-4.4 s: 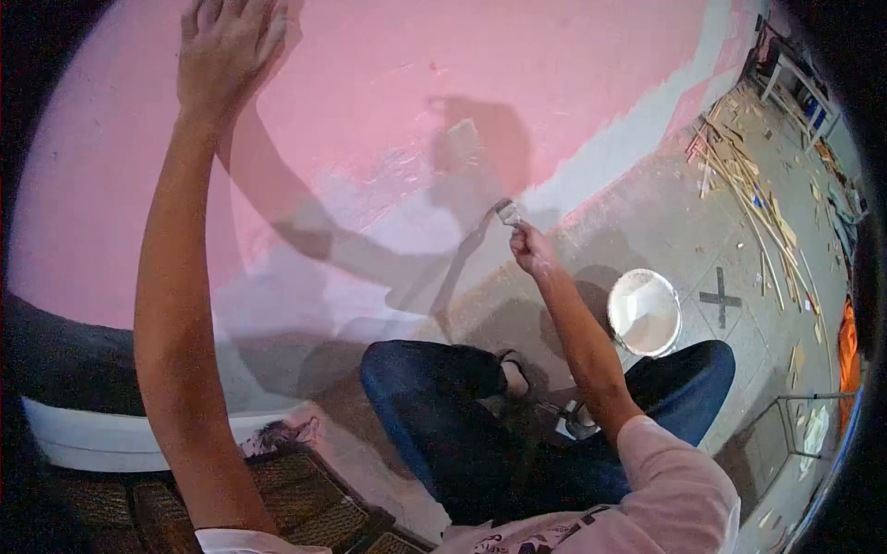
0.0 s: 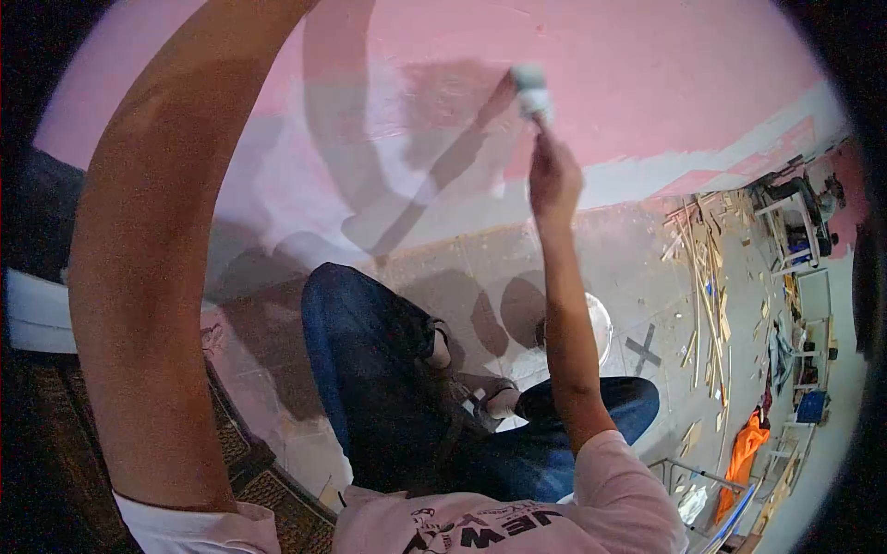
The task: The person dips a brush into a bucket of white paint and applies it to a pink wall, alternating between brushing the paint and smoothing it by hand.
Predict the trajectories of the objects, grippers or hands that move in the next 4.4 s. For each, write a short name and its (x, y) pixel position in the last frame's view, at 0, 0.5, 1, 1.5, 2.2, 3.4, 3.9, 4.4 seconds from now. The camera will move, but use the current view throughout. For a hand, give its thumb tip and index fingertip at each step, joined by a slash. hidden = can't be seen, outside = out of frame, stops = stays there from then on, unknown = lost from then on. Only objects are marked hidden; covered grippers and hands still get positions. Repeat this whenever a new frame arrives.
paintbrush: hidden hidden (496, 199) (522, 192) (524, 156) (491, 191) (550, 277) (594, 341)

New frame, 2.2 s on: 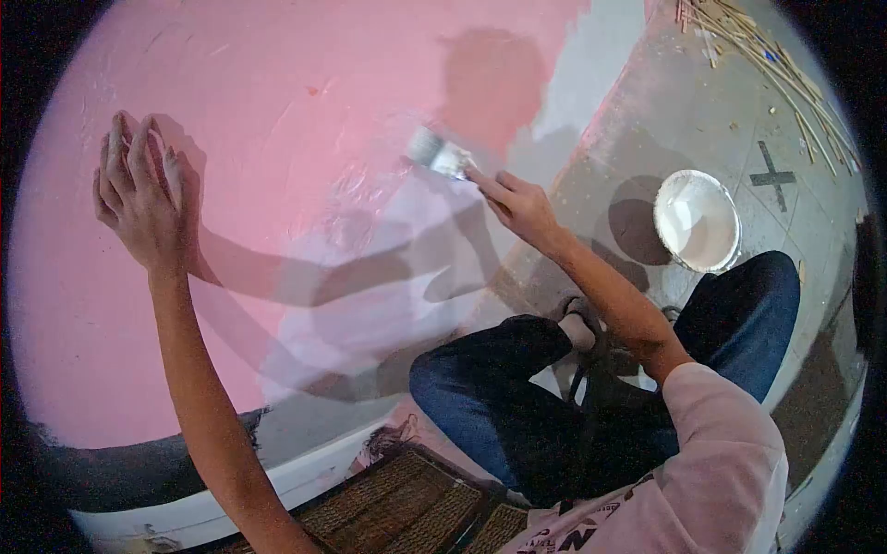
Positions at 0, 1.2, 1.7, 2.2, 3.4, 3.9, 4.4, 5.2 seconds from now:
paintbrush: (456, 163) (497, 181) (621, 200) (709, 228) (701, 219) (712, 244) (716, 247) (711, 257)
left hand: (169, 146)/(149, 113) (164, 152)/(145, 121) (158, 158)/(142, 124) (161, 146)/(142, 103) (188, 126)/(146, 105) (182, 140)/(149, 113) (175, 151)/(145, 124) (159, 151)/(137, 114)
right hand: (488, 194)/(468, 170) (520, 196)/(501, 178) (629, 205)/(628, 196) (706, 215)/(711, 224) (711, 205)/(709, 212) (714, 243)/(717, 247) (716, 253)/(715, 252) (718, 264)/(717, 261)

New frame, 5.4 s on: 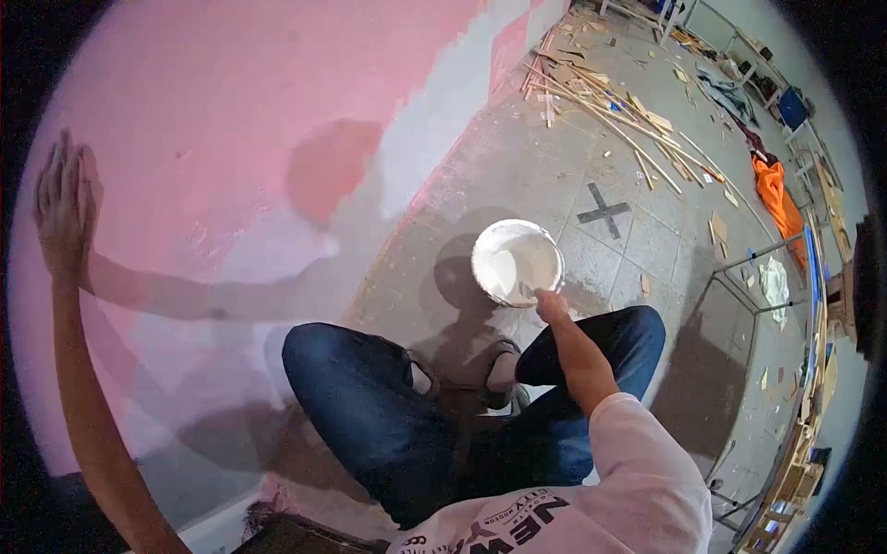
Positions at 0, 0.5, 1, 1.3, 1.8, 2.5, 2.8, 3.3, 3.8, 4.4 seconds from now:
paintbrush: (531, 292) (529, 292) (527, 276) (524, 290) (515, 273) (499, 204) (451, 73) (335, 108) (280, 194) (264, 180)
left hand: (78, 178)/(76, 141) (426, 246)/(426, 229) (466, 267)/(466, 255) (427, 249)/(419, 234) (430, 254)/(426, 241) (421, 238)/(414, 231) (392, 245)/(391, 236) (300, 255)/(295, 243) (275, 253)/(273, 245) (276, 245)/(271, 237)
right hand: (539, 297)/(538, 293) (535, 297)/(535, 297) (533, 280)/(534, 286) (529, 287)/(531, 292) (522, 284)/(524, 285) (530, 218)/(521, 218) (482, 127)/(469, 111) (362, 158)/(351, 123) (309, 210)/(289, 187) (294, 202)/(273, 183)

